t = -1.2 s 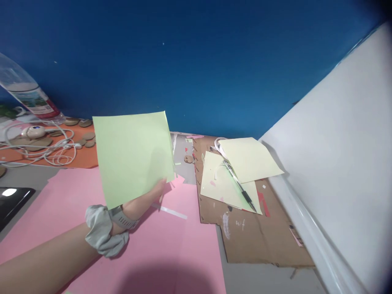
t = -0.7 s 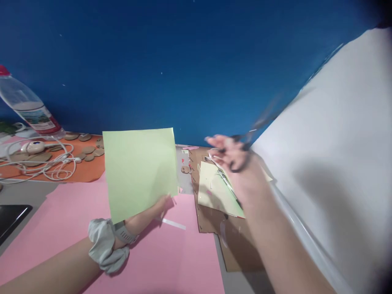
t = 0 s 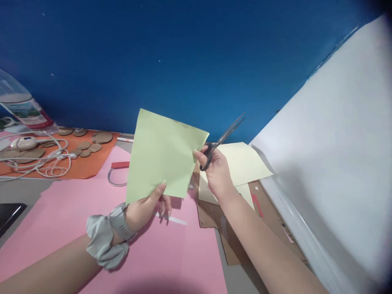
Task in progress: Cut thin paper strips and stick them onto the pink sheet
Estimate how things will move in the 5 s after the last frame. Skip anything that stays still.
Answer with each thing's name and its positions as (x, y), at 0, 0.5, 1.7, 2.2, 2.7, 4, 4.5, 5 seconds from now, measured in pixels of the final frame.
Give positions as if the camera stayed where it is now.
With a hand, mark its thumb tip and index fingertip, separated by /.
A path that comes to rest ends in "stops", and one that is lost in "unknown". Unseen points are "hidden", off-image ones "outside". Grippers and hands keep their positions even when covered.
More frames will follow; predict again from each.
light green paper sheet: (165, 158) (134, 147) (92, 145) (93, 145) (93, 147) (93, 145) (118, 152) (137, 159)
black-handled scissors: (217, 144) (192, 160) (174, 180) (174, 179) (174, 175) (172, 180) (174, 174) (179, 174)
left hand: (165, 182)/(168, 214) (154, 173)/(164, 195) (136, 167)/(149, 183) (135, 168)/(148, 185) (136, 169)/(148, 187) (138, 166)/(144, 187) (158, 172)/(152, 197) (137, 179)/(153, 187)
right hand: (194, 150)/(200, 153) (193, 158)/(177, 169) (179, 184)/(165, 204) (178, 184)/(165, 205) (180, 179)/(167, 199) (174, 186)/(166, 203) (179, 181)/(174, 197) (178, 179)/(182, 192)

